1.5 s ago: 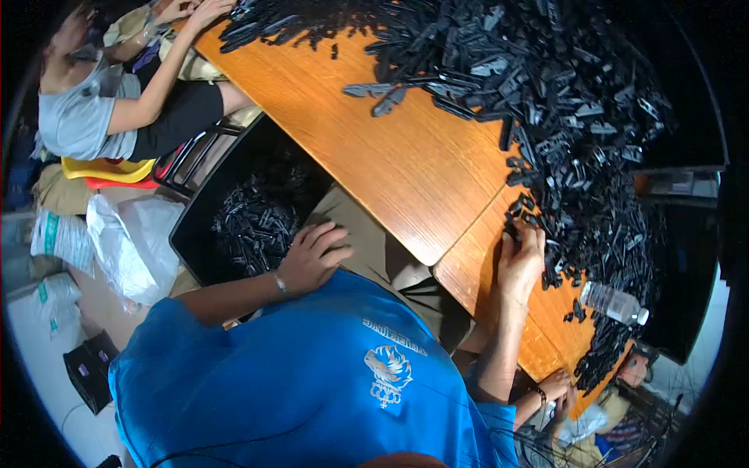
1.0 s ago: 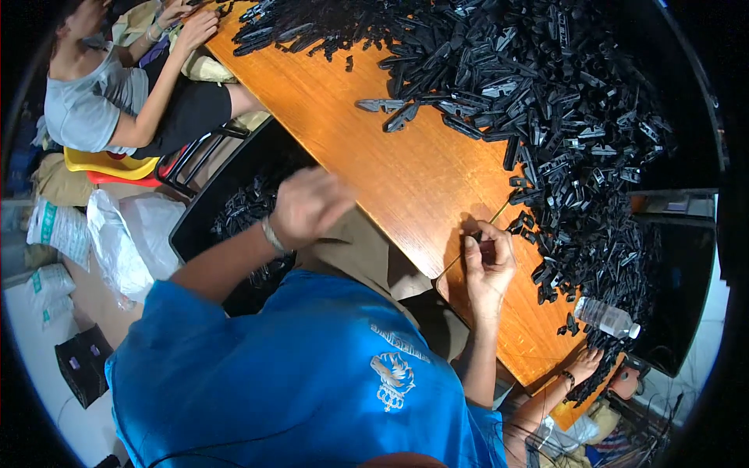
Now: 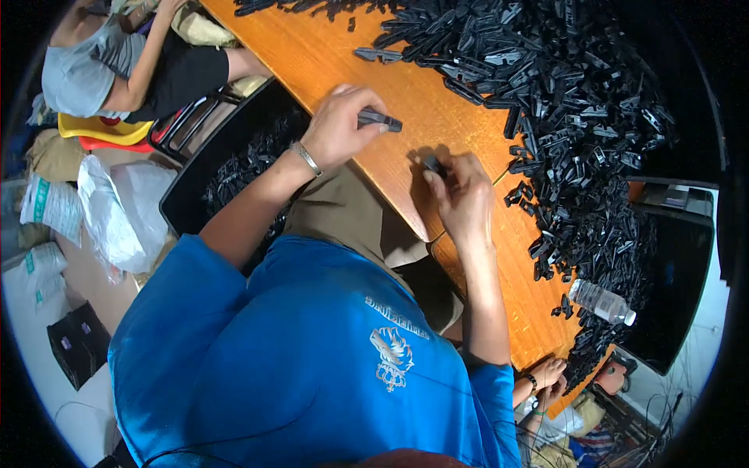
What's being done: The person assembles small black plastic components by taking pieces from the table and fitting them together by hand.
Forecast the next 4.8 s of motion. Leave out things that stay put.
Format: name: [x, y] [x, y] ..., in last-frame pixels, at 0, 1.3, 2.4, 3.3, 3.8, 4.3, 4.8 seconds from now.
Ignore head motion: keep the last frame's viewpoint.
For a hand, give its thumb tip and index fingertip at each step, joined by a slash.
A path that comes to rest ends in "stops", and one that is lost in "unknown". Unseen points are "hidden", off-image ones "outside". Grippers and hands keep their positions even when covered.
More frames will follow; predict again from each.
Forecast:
long black plastic clip body: [378, 55] [382, 58] [410, 125] [335, 125] hidden hidden hidden
small black plastic clip piece: hidden [519, 192] [450, 153] [337, 129] hidden hidden hidden
long black plastic clip body: hidden hidden hidden hidden [524, 159] [479, 140] [465, 162]
small black plastic clip piece: hidden hidden hidden hidden [522, 186] [505, 187] [481, 176]
left hand: [375, 127]/[378, 113] [348, 82]/[360, 58] [399, 131]/[399, 118] [308, 125]/[319, 116] [518, 174]/[519, 162] [469, 142]/[470, 137] [447, 168]/[459, 157]
right hand: [431, 179]/[438, 162] [511, 192]/[523, 194] [441, 160]/[451, 148] [462, 175]/[464, 164] [519, 195]/[526, 183] [504, 197]/[510, 183] [478, 186]/[484, 177]

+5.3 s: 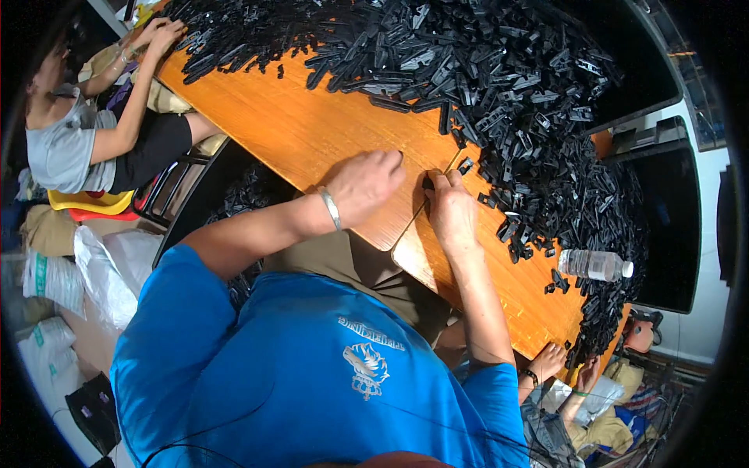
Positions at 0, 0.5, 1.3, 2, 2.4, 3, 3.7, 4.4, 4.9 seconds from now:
long black plastic clip body: [398, 156] [396, 176] [385, 173] hidden hidden hidden hidden hidden hidden
small black plastic clip piece: [428, 184] [433, 184] [413, 178] hidden hidden hidden hidden hidden hidden
long black plastic clip body: [390, 104] [390, 104] [390, 104] [390, 104] [388, 112] [390, 150] [383, 168] [386, 169] hidden
small black plastic clip piece: hidden hidden hidden [464, 169] [466, 171] [458, 170] [416, 188] [408, 172] hidden
left hand: [384, 181]/[392, 173] [387, 184]/[392, 172] [376, 176]/[374, 167] [316, 142]/[324, 127] [386, 119]/[382, 110] [389, 175]/[395, 160] [375, 172]/[377, 159] [375, 173]/[372, 163] [278, 168]/[287, 159]
right hand: [433, 195]/[433, 177] [430, 191]/[437, 183] [413, 188]/[415, 173] [467, 181]/[462, 163] [469, 176]/[462, 163] [458, 180]/[461, 166] [420, 199]/[421, 180] [410, 185]/[411, 168] [406, 173]/[407, 163]

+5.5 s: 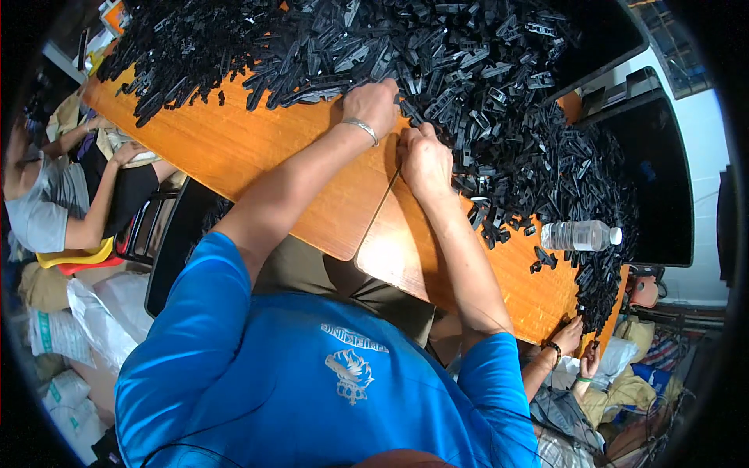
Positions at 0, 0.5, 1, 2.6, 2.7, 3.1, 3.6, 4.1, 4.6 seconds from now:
long black plastic clip body: [396, 99] [346, 156] [340, 163] hidden hidden hidden hidden hidden hidden
small black plastic clip piece: [412, 126] [396, 184] [365, 161] hidden hidden hidden hidden hidden hidden
long black plastic clip body: hidden hidden hidden [371, 125] [370, 129] [358, 171] [352, 169] [306, 187] hidden
small black plastic clip piece: hidden hidden hidden [410, 152] [407, 153] [386, 180] [381, 169] [321, 192] hidden
left hand: [397, 108]/[389, 95] [342, 165]/[341, 150] [331, 169]/[332, 158] [361, 127]/[358, 120] [359, 131]/[357, 124] [339, 182]/[335, 170] [343, 175]/[339, 164] [292, 191]/[295, 180] [407, 130]/[423, 121]
right hand: [406, 146]/[408, 138] [393, 189]/[399, 178] [370, 171]/[372, 156] [406, 160]/[410, 143] [402, 159]/[405, 141] [389, 188]/[394, 176] [384, 180]/[385, 163] [336, 199]/[335, 187] [434, 187]/[429, 170]

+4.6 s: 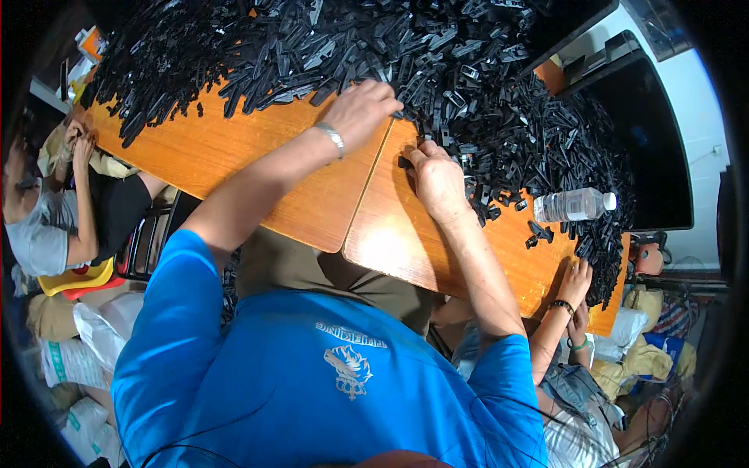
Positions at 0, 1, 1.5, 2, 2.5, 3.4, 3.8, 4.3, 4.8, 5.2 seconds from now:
long black plastic clip body: [398, 113] [317, 159] [322, 158] [269, 193] [257, 207] stops
small black plastic clip piece: [406, 163] [352, 154] [354, 155] hidden hidden hidden hidden hidden hidden hidden
long black plastic clip body: hidden hidden hidden hidden [327, 91] [333, 155] [327, 153] [327, 160] [320, 184] [320, 184]
small black plastic clip piece: hidden hidden hidden hidden [407, 146] [371, 184] [359, 151] hidden hidden hidden
long black plastic clip body: hidden hidden hidden hidden hidden [348, 108] [348, 108] [348, 108] [349, 111] [340, 135]
small black plastic clip piece: hidden hidden hidden hidden hidden hidden hidden hidden [426, 175] [377, 172]
left hand: [382, 115]/[397, 104] [319, 162]/[317, 150] [321, 165]/[316, 156] [264, 184]/[272, 173] [329, 102]/[331, 88] [322, 158]/[320, 148] [322, 159]/[320, 147] [318, 165]/[320, 152] [344, 114]/[349, 107] [339, 145]/[335, 134]
right hand: [416, 169]/[409, 153] [357, 166]/[358, 151] [357, 166]/[354, 148] [334, 185]/[334, 171] [405, 151]/[417, 140] [372, 191]/[365, 175] [358, 160]/[364, 148] [342, 165]/[350, 156] [425, 179]/[432, 170] [374, 180]/[378, 169]

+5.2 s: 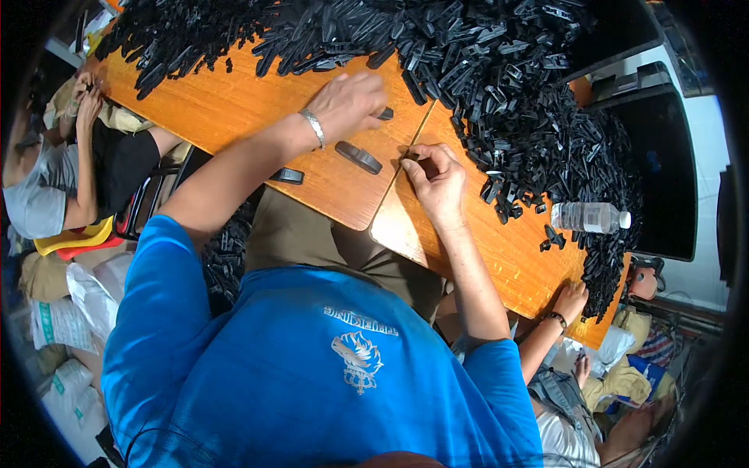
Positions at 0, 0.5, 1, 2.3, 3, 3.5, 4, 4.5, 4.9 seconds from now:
long black plastic clip body: [379, 112] [363, 118] [366, 116] [361, 150] stops
small black plastic clip piece: [412, 156] [392, 121] hidden hidden hidden hidden hidden hidden hidden
long black plastic clip body: hidden hidden hidden [388, 120] [392, 112] [383, 142] stops
small black plastic clip piece: hidden hidden hidden [426, 146] [392, 119] hidden hidden hidden hidden
long black plastic clip body: hidden hidden hidden [417, 81] [417, 81] [417, 90] [404, 98] [403, 94] [397, 115]
small black plastic clip piece: hidden hidden hidden hidden hidden [469, 142] [420, 132] [438, 135] [448, 123]
left hand: [374, 122]/[373, 110] [358, 123]/[354, 111] [358, 124]/[356, 114] [376, 123]/[372, 111] [375, 122]/[373, 110] [410, 86]/[419, 80] [396, 96]/[400, 91] [401, 106]/[410, 84] [387, 113]/[392, 99]
right hand: [408, 163]/[414, 152] [394, 133]/[401, 117] [373, 131]/[381, 121] [426, 153]/[433, 143] [390, 128]/[397, 118] [475, 151]/[477, 144] [452, 143]/[451, 131] [441, 144]/[446, 134] [444, 128]/[450, 118]

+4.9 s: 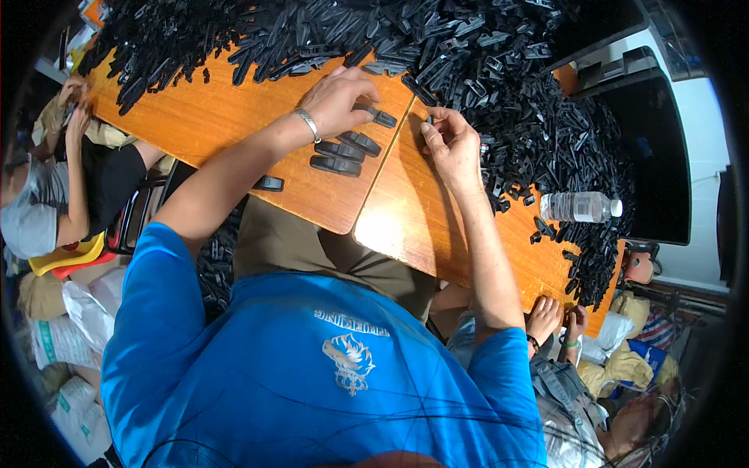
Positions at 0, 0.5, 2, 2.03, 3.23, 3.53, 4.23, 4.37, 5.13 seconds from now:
long black plastic clip body: [377, 116] [386, 118] [370, 140] stops
small black plastic clip piece: [429, 121] [408, 116] hidden hidden hidden hidden hidden hidden hidden
long black plastic clip body: hidden hidden [395, 68] [395, 68] [379, 114] [372, 119] [378, 140] stops
small black plastic clip piece: hidden hidden [427, 140] [427, 138] [404, 121] hidden hidden hidden hidden
long black plastic clip body: hidden hidden hidden hidden hidden hidden [423, 94] [417, 93] [426, 111]
small black plastic clip piece: hidden hidden hidden hidden hidden hidden [454, 125] [450, 124] [419, 138]
left hand: [367, 114]/[372, 100] [393, 117]/[389, 116] [385, 80]/[392, 67] [385, 79]/[391, 66] [371, 116]/[373, 105] [363, 117]/[369, 106] [407, 95]/[406, 89] [408, 97]/[409, 88] [415, 113]/[421, 101]
right hand: [425, 126]/[431, 115] [403, 119]/[407, 109] [421, 145]/[429, 131] [422, 145]/[429, 130] [394, 129]/[406, 117] [379, 133]/[389, 124] [449, 129]/[461, 129] [444, 127]/[458, 127] [416, 145]/[427, 135]

